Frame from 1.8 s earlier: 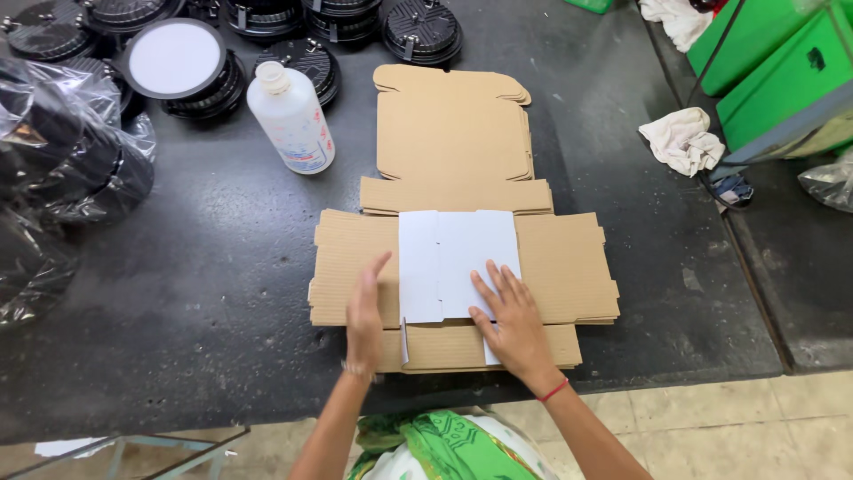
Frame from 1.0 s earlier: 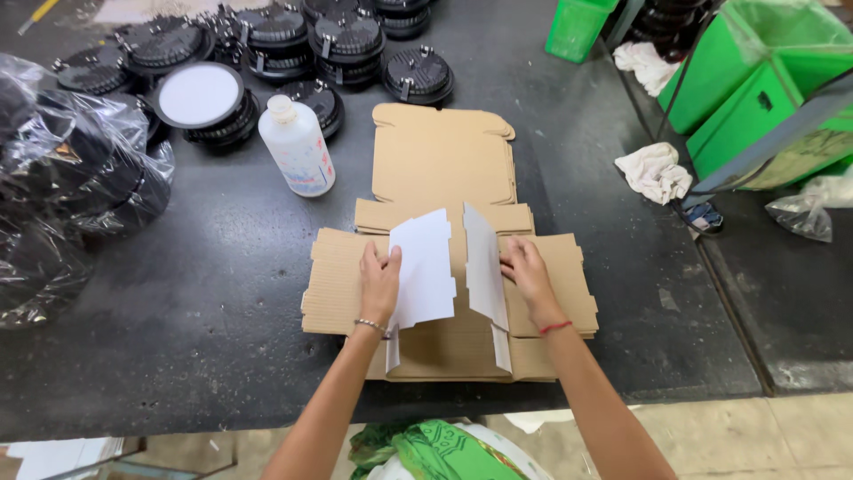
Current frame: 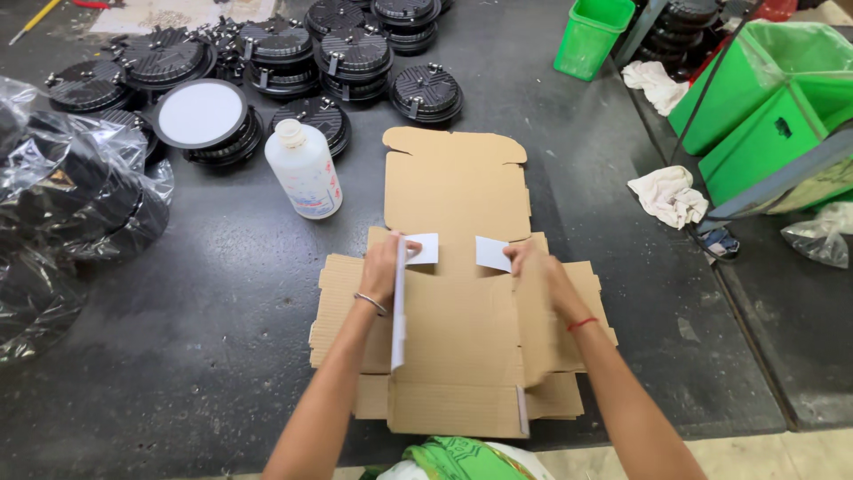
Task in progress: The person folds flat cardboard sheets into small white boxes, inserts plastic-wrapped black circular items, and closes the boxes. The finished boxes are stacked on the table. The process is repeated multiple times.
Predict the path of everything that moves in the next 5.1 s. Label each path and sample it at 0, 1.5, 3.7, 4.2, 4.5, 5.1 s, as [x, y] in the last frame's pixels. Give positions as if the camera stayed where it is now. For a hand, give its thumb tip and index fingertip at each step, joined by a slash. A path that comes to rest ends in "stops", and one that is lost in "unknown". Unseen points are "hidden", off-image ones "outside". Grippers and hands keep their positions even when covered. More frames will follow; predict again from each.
white and brown folding cardboard box: [458, 320] [470, 308] hidden [431, 257] [435, 301] [442, 293]
left hand: [397, 235]/[416, 253] [351, 362]/[358, 341] unknown
right hand: [517, 252]/[508, 260] [497, 376]/[479, 365] unknown

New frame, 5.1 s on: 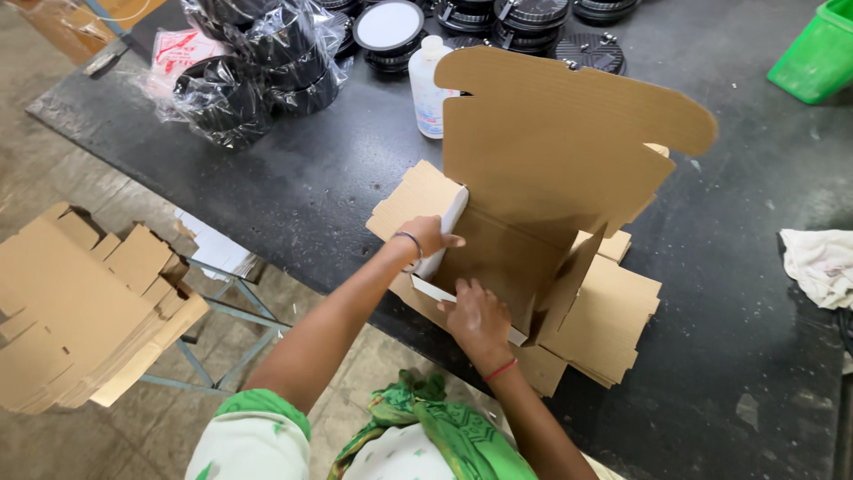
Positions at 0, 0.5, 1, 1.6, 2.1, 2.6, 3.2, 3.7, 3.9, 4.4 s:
left hand: [463, 243]/[437, 230] [449, 240]/[435, 236] [447, 238]/[434, 231] [437, 256]/[431, 234] [441, 242]/[431, 233] [434, 251]/[427, 233] [435, 262]/[420, 257] [441, 253]/[434, 238] [463, 225]/[460, 209] [464, 229]/[465, 208]

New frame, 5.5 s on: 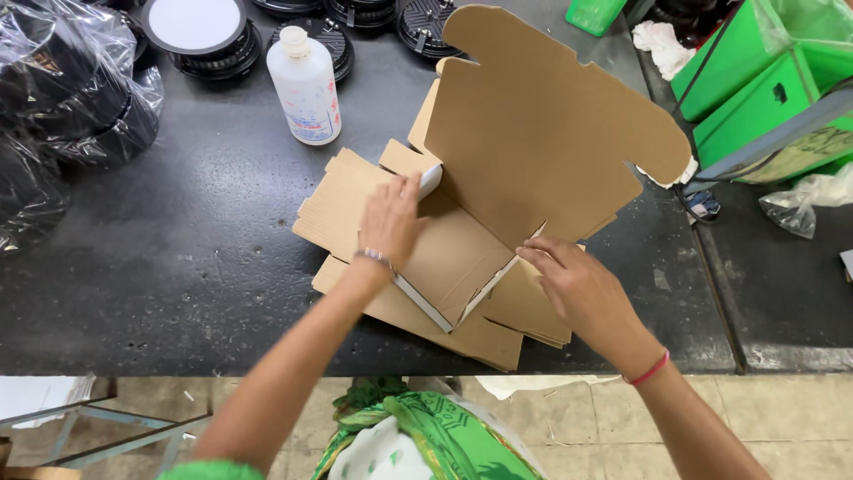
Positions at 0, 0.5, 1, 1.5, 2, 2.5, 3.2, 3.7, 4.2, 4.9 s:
white and brown folding cardboard box: [464, 240] [443, 234] [445, 237] [444, 240] [441, 238] [444, 241] [442, 238] [465, 223] [475, 222] [436, 216]
left hand: [428, 220]/[416, 173] [473, 303]/[471, 266] [467, 288]/[441, 221] [486, 288]/[469, 285] [485, 280]/[469, 286] [472, 307]/[465, 299] [484, 305]/[471, 296] [410, 233]/[389, 225] [412, 238]/[412, 243] [373, 230]/[369, 235]
right hand: [540, 281]/[523, 251] [530, 277]/[509, 244] [510, 283]/[474, 241] [495, 290]/[484, 267] [492, 289]/[486, 270] [504, 287]/[493, 272] [507, 275]/[497, 265] [434, 193]/[442, 206] [405, 190]/[418, 204] [475, 230]/[498, 203]

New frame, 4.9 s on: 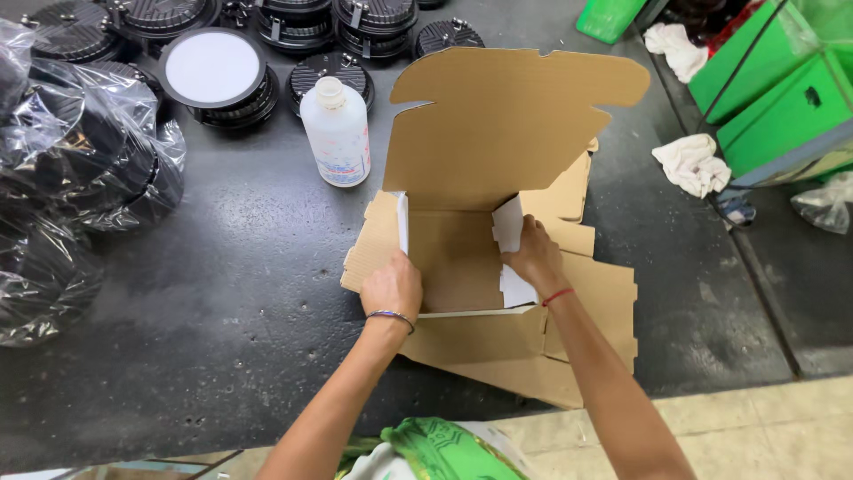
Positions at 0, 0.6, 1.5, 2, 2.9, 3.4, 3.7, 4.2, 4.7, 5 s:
white and brown folding cardboard box: [467, 244] [463, 246] [499, 231] [511, 248] [490, 254] [486, 274] [478, 277] [487, 267] stops
plastic-wrapped black circular item: [27, 273] [27, 273] [27, 273] [27, 273] [27, 273] outside [187, 267] [495, 285] [473, 273] [473, 273]
left hand: [405, 266]/[401, 271] [527, 262]/[509, 269] [489, 297]/[492, 274] [497, 321]/[490, 307] [537, 312]/[542, 297] [26, 244]/outside [74, 228]/[35, 240] [466, 284]/[457, 258] [403, 198]/[376, 176] [436, 158]/[429, 127]
right hand: [506, 255]/[526, 224] [504, 261]/[522, 247] [504, 319]/[510, 291] [526, 318]/[524, 305] [540, 275]/[519, 256] [540, 265]/[513, 254] [579, 278]/[550, 258] [587, 287]/[578, 275] [596, 222]/[620, 195] [578, 192]/[599, 188]

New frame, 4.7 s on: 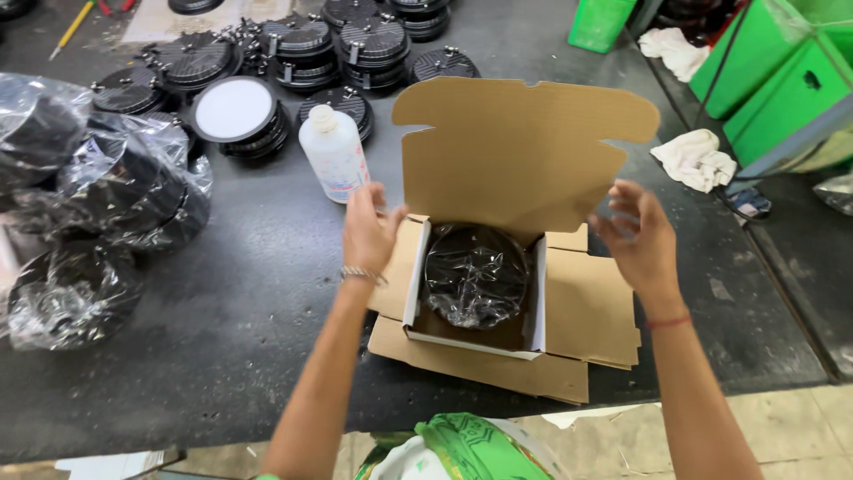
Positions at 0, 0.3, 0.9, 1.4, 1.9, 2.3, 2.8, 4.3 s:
white and brown folding cardboard box: [480, 267] [481, 265] [469, 271] [475, 291] [475, 292] [487, 220] [487, 204] [486, 203]
left hand: [405, 209]/[379, 190] [432, 169]/[424, 142] [435, 205]/[435, 164] [408, 288]/[417, 277] [418, 351]/[419, 293] [436, 213]/[411, 169] [437, 175]/[434, 153] [430, 213]/[425, 159]
right hand: [594, 219]/[615, 191] [576, 192]/[598, 187] [551, 230]/[573, 206] [554, 336]/[544, 301] [519, 377]/[534, 317] [571, 233]/[586, 199] [598, 202]/[589, 182] [560, 237]/[590, 176]

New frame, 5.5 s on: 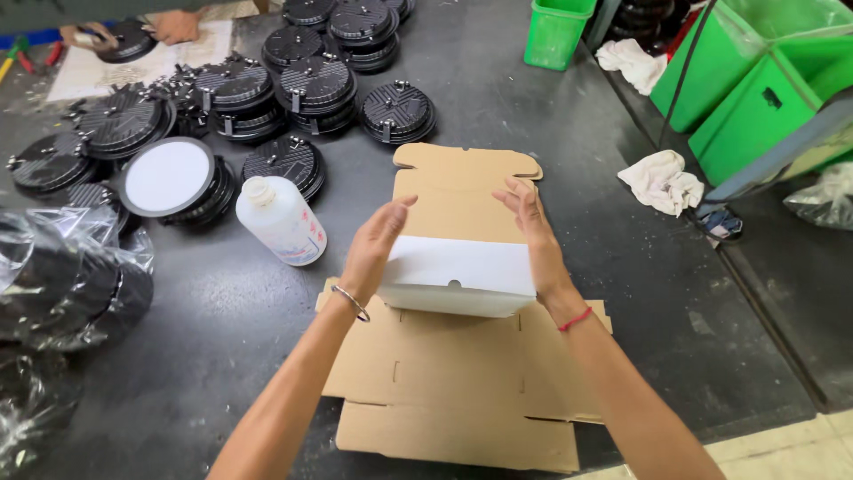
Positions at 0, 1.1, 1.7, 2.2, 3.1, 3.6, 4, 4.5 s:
white and brown folding cardboard box: [457, 276] [432, 286] [818, 366] outside outside outside outside hidden
left hand: [400, 208]/[412, 198] [398, 303]/[377, 219] [734, 377]/[823, 310] [785, 377]/outside outside outside outside [344, 348]/[288, 341]
right hand: [536, 195]/[510, 180] [456, 216]/[456, 199] outside/[829, 441] outside/[809, 468] unknown

